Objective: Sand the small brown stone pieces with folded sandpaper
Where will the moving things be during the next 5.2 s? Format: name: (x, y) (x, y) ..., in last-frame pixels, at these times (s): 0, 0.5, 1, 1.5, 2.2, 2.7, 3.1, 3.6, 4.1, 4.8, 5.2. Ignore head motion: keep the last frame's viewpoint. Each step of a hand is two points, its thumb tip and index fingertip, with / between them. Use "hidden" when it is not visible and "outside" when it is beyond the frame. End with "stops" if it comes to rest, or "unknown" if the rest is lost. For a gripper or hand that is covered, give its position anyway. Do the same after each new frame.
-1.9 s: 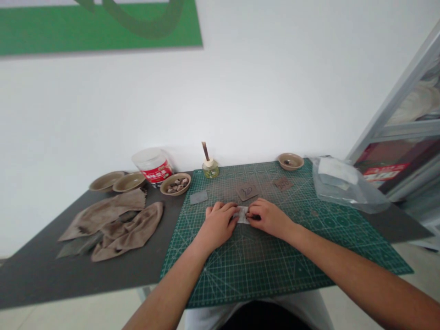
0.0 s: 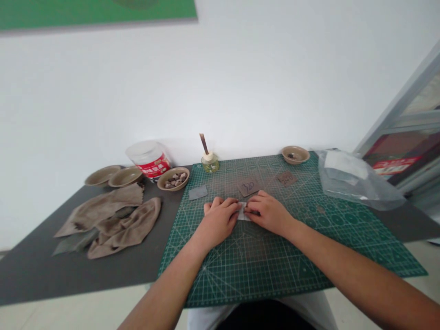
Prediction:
folded light gray sandpaper: (243, 213) (241, 211) (241, 212) (246, 212) (245, 212) (244, 213) (245, 211) (246, 213) (247, 204) (248, 209) (251, 206)
small brown stone piece: (246, 210) (246, 215) (245, 208) (250, 202) (251, 203) (246, 206) (250, 203) (234, 203) (217, 204) (220, 204) (221, 207)
left hand: (238, 213)/(245, 208) (238, 213)/(245, 208) (237, 213)/(244, 210) (237, 213)/(244, 209) (237, 213)/(243, 209) (236, 214)/(244, 209) (237, 214)/(244, 208) (234, 209)/(236, 206) (224, 203)/(225, 202) (226, 205)/(226, 204) (228, 207)/(228, 207)
right hand: (248, 212)/(251, 213) (247, 215)/(250, 217) (248, 212)/(250, 214) (250, 208)/(253, 211) (250, 209)/(253, 212) (247, 211)/(250, 212) (249, 209)/(251, 212) (245, 218)/(244, 197) (252, 206)/(254, 203) (253, 210)/(251, 206) (252, 211)/(251, 206)

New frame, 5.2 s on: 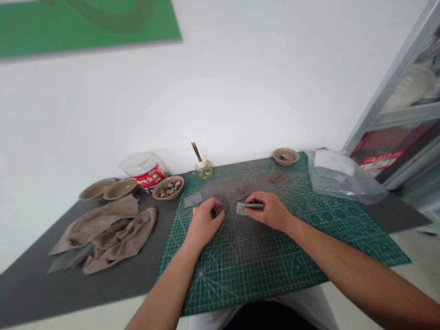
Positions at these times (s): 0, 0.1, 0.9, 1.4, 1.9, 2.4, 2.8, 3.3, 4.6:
folded light gray sandpaper: (245, 209) (247, 211) (241, 194) (238, 206) (238, 210) (239, 210) (236, 216) (240, 215) (241, 212)
small brown stone piece: (216, 212) (217, 210) (219, 212) (223, 211) (225, 210) (226, 208) (223, 212) (225, 211) (227, 211)
right hand: (246, 213)/(245, 208) (245, 216)/(244, 211) (241, 200)/(244, 200) (234, 207)/(235, 202) (232, 208)/(230, 205) (232, 207)/(231, 205) (229, 212)/(229, 209) (232, 209)/(232, 207) (233, 205)/(235, 205)

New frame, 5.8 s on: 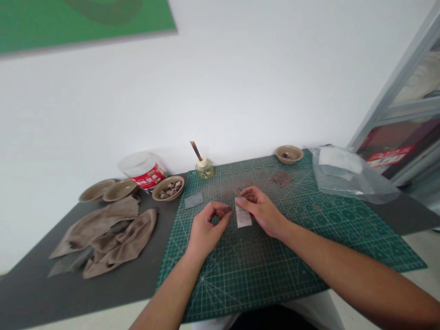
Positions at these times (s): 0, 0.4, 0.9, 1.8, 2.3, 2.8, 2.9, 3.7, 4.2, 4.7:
right hand: (238, 201)/(242, 198) (235, 209)/(241, 205) (239, 212)/(242, 202) (235, 217)/(229, 214) stops

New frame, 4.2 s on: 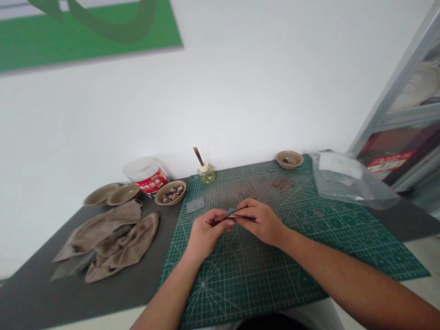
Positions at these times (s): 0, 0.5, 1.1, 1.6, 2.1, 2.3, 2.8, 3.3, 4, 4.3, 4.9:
folded light gray sandpaper: (239, 215) (240, 214) (240, 214) (240, 215) (242, 209) (238, 213) (235, 212) (231, 219) (243, 203) (233, 213) (229, 218)
small brown stone piece: (225, 219) (226, 218) (227, 218) (227, 220) (227, 214) (226, 215) (228, 213) (223, 217) (223, 210) (227, 214) (222, 216)
left hand: (233, 222)/(230, 220) (232, 222)/(230, 218) (233, 224)/(231, 218) (234, 225)/(232, 219) (232, 220)/(228, 214) (230, 220)/(229, 215) (229, 219)/(228, 215) (228, 219)/(228, 216) (225, 214)/(225, 206) (229, 219)/(228, 217) (227, 218)/(225, 220)
right hand: (236, 221)/(229, 218) (237, 221)/(231, 218) (237, 220)/(229, 217) (236, 222)/(229, 220) (240, 215)/(238, 213) (237, 219)/(233, 214) (239, 220)/(227, 210) (237, 221)/(226, 210) (244, 209)/(240, 202) (240, 218)/(229, 209) (240, 222)/(226, 213)

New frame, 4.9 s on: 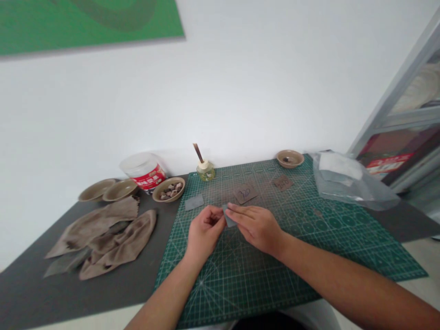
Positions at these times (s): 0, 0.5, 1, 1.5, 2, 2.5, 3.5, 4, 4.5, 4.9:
folded light gray sandpaper: (230, 216) (231, 213) (235, 216) (233, 232) (231, 233) (224, 231) (232, 233) stops
small brown stone piece: (222, 214) (222, 212) (214, 207) (232, 216) (234, 226) (232, 233) (237, 228) (239, 232) (238, 232) (236, 229)
left hand: (227, 216)/(225, 218) (228, 213)/(223, 213) (218, 209)/(212, 209) (230, 221)/(230, 218) (225, 238)/(231, 228) (224, 238)/(229, 223) (223, 237)/(230, 230) stops
right hand: (240, 220)/(226, 212) (240, 220)/(226, 207) (238, 220)/(233, 209) (236, 222)/(233, 216) (236, 234)/(233, 232) (232, 236)/(234, 236) (234, 235)/(237, 237) stops

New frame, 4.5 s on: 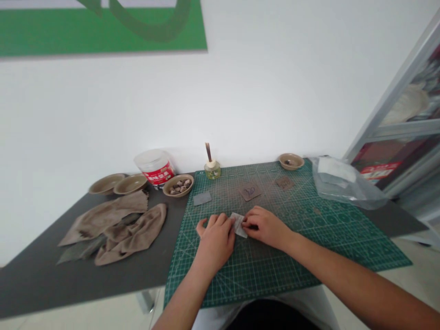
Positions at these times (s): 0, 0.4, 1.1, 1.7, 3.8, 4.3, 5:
folded light gray sandpaper: (238, 225) (238, 225) (234, 223) (240, 224) (203, 194) (255, 213) (255, 218)
small brown stone piece: (244, 225) (243, 222) (238, 225) (273, 191) (275, 190) (270, 196) (259, 209)
left hand: (232, 228)/(237, 223) (232, 228)/(237, 222) (224, 232)/(237, 223) (236, 227)/(239, 216) (201, 197)/(197, 200) (251, 211)/(251, 210) (255, 219)/(257, 210)
right hand: (243, 227)/(245, 230) (242, 229)/(244, 232) (240, 228)/(243, 231) (270, 195)/(269, 191) (274, 194)/(272, 189) (270, 204)/(268, 200) (260, 213)/(259, 207)

